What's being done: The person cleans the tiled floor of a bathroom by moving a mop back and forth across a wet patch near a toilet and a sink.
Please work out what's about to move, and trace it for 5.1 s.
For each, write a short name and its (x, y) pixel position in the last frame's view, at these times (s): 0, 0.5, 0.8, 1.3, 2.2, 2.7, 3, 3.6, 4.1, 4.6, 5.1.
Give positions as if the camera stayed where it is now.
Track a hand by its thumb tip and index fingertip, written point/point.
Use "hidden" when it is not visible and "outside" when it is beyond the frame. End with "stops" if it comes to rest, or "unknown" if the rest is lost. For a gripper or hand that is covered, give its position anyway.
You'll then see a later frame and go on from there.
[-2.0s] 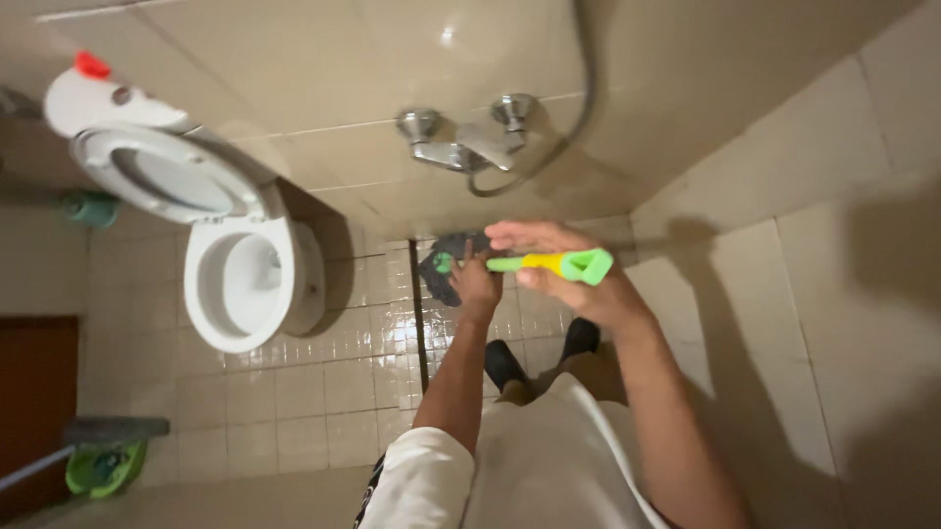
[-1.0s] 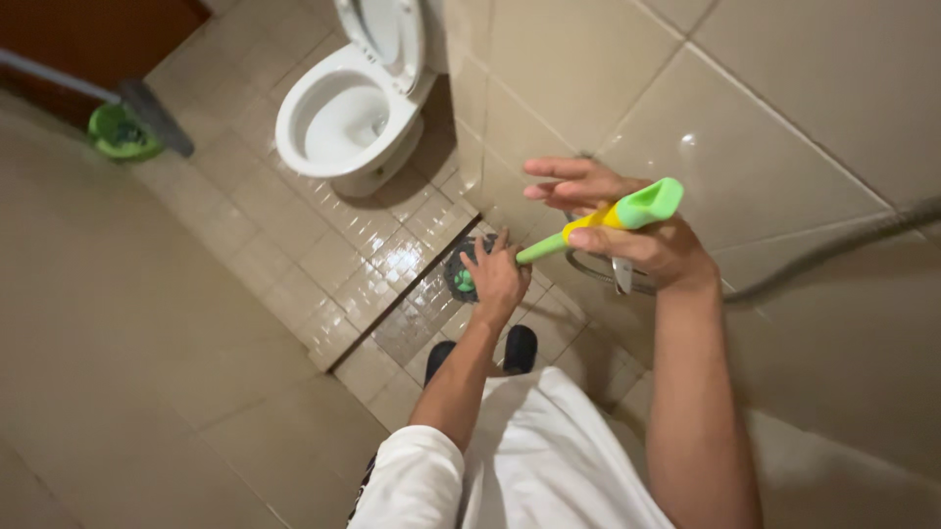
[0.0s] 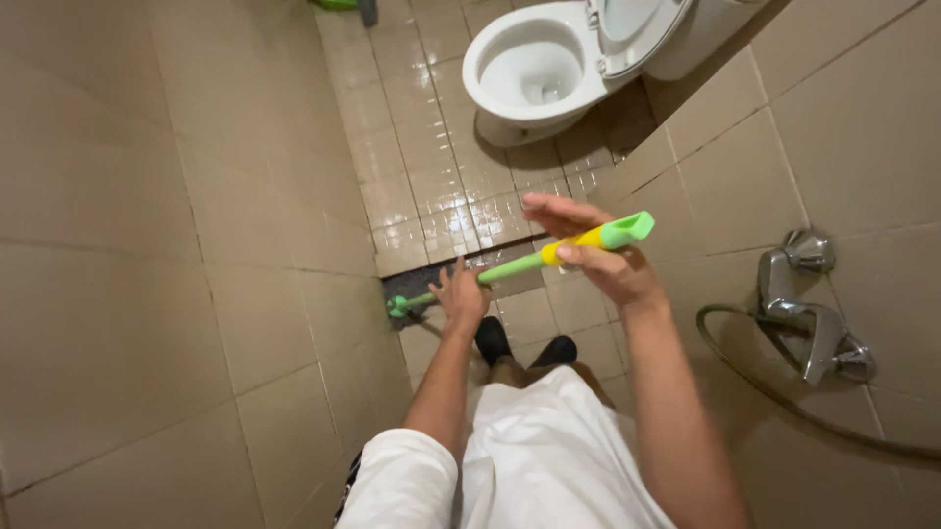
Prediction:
green and yellow string mop: (493, 275) (497, 270) (553, 253) (702, 201) (734, 183) (592, 268) (523, 332) (540, 337) (625, 279) (685, 249) (642, 266)
left hand: (484, 288)/(486, 267) (492, 283)/(482, 267) (541, 263)/(533, 248) (660, 222)/(641, 176) (686, 209)/(697, 184) (571, 274)/(565, 255) (515, 333)/(504, 317) (515, 317)/(512, 303) (613, 269)/(595, 251) (672, 246)/(658, 224) (616, 259)/(625, 238)
right hand: (565, 256)/(548, 207) (570, 225)/(574, 171) (650, 195)/(658, 130) (858, 135)/(900, 54) (883, 111)/outside (684, 220)/(692, 169) (586, 315)/(574, 284) (595, 311)/(571, 259) (680, 265)/(663, 208) (728, 239)/(719, 174) (707, 260)/(710, 238)

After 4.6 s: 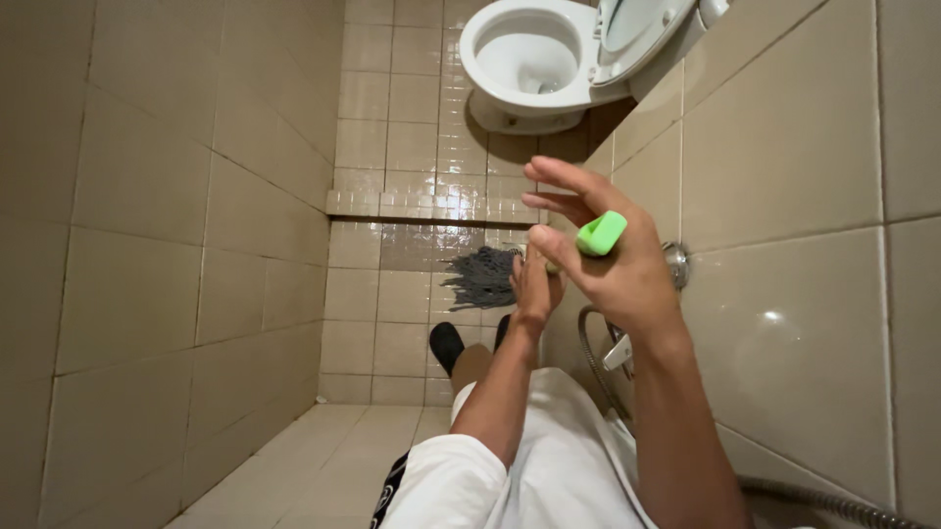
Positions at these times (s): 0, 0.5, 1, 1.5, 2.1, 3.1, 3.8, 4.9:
green and yellow string mop: (550, 262) (501, 264) (355, 284) (292, 305) (282, 281) (262, 121) (277, 140) (264, 241)
left hand: (564, 266)/(559, 242) (508, 263)/(521, 244) (393, 271)/(399, 254) (341, 281)/(337, 266) (321, 281)/(309, 269) (314, 124)/(305, 110) (324, 152)/(306, 130) (306, 237)/(293, 230)
right hand: (539, 239)/(542, 170) (502, 248)/(495, 221) (305, 305)/(283, 285) (203, 308)/(129, 281) (190, 227)/(126, 205) (128, 49)/outside outside (128, 178)/(18, 138)

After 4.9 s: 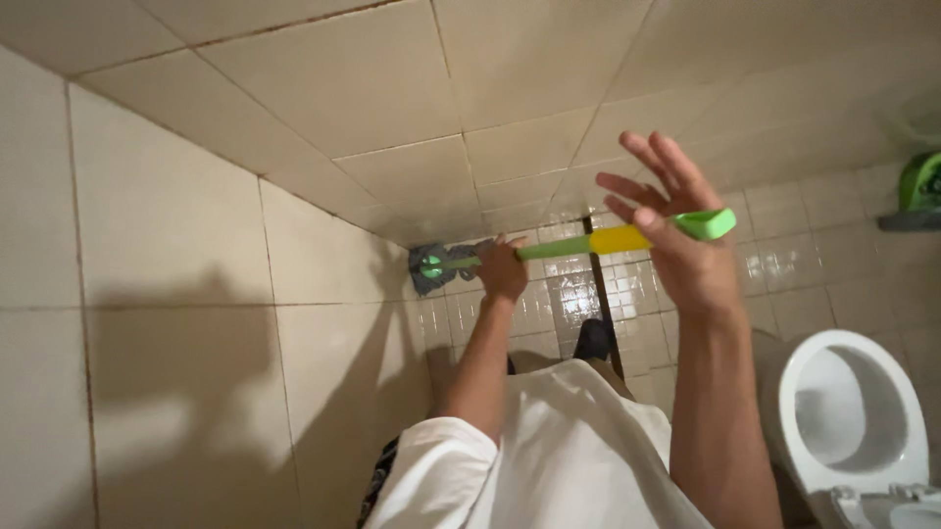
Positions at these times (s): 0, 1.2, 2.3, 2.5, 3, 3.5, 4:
green and yellow string mop: (537, 251) (675, 280) (520, 308) (548, 299) (623, 314) (533, 336) (593, 314)
left hand: (521, 255)/(525, 241) (642, 288)/(648, 230) (482, 323)/(493, 283) (504, 311)/(520, 269) (578, 320)/(597, 272) (495, 338)/(509, 305) (553, 321)/(567, 273)
right hand: (635, 213)/(657, 138) (874, 252)/outside (642, 278)/(663, 194) (700, 259)/(738, 173) (818, 272)/(891, 191) (654, 304)/(681, 228) (745, 272)/(809, 188)

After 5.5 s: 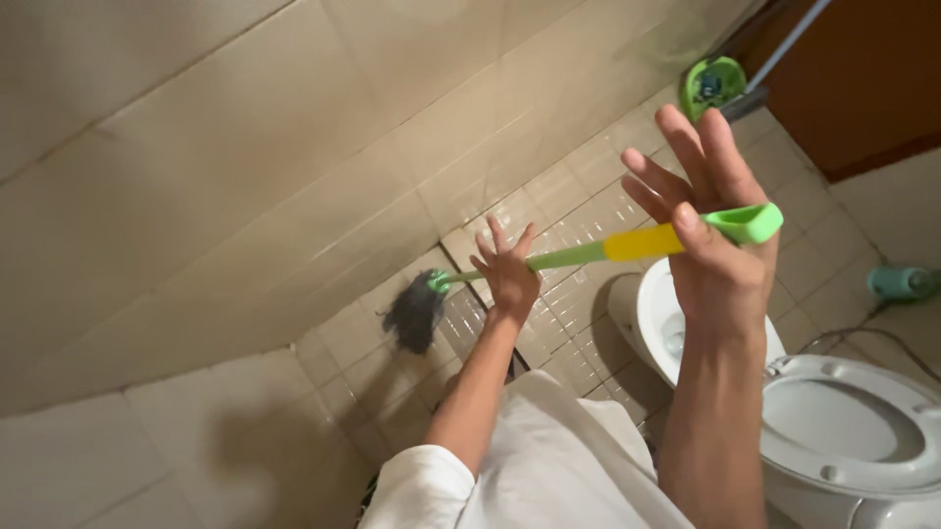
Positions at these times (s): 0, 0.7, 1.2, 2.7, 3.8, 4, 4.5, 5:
green and yellow string mop: (551, 260) (611, 408) outside outside (601, 404) (603, 393) (540, 463) (464, 505)
left hand: (527, 263)/(531, 225) (575, 390)/(620, 362) (594, 467)/(664, 476) outside (586, 375)/(596, 365) (583, 405)/(597, 393) (535, 453)/(546, 442) (469, 470)/(483, 477)
right hand: (680, 214)/(713, 122) outside outside outside (585, 476)/(620, 484) (582, 454)/(617, 465) outside outside

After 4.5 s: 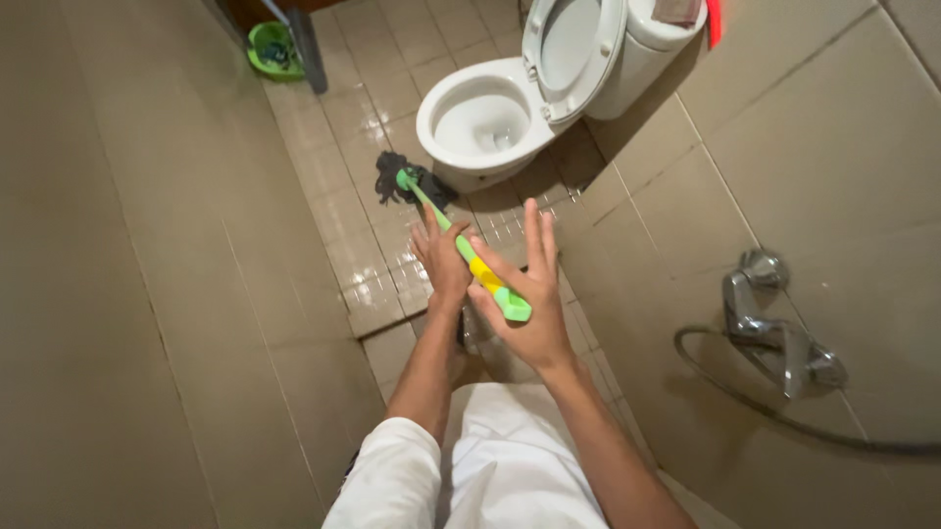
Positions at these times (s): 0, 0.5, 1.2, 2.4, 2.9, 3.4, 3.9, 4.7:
green and yellow string mop: (450, 231) (480, 309) (410, 189) (434, 209) (437, 204) (372, 129) (350, 115) (375, 179)
left hand: (473, 234)/(468, 223) (482, 300)/(492, 288) (431, 209)/(426, 190) (456, 211)/(446, 202) (454, 206)/(447, 190) (398, 150)/(391, 137) (381, 132)/(369, 124) (402, 190)/(404, 180)
right hand: (471, 296)/(470, 247) (515, 411)/(519, 369) (422, 258)/(420, 221) (445, 269)/(452, 227) (450, 274)/(456, 230) (369, 178)/(376, 143) (343, 160)/(349, 131) (375, 221)/(362, 192)

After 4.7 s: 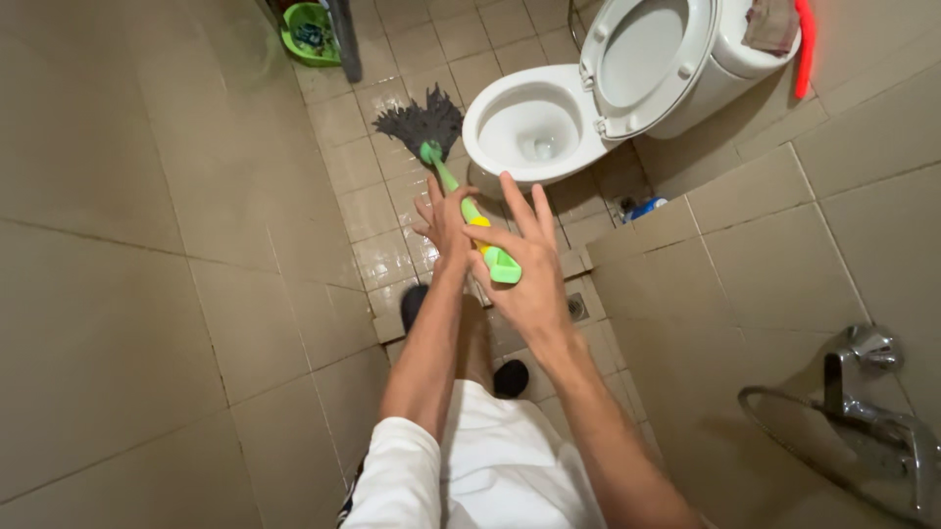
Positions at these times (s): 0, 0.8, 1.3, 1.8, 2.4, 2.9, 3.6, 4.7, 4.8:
green and yellow string mop: (457, 194) (406, 34) outside (429, 4) (441, 15) outside outside outside outside
left hand: (473, 199)/(474, 188) (435, 69)/(425, 59) (427, 40)/(421, 21) (459, 49)/(455, 46) (455, 59)/(461, 47) (464, 23)/(464, 14) outside (435, 29)/(443, 23) (436, 30)/(443, 25)
right hand: (474, 258)/(465, 225) (384, 80)/(374, 44) (370, 29)/(380, 0) (404, 35)/(420, 11) (425, 28)/(433, 4) outside outside outside (403, 19)/outside

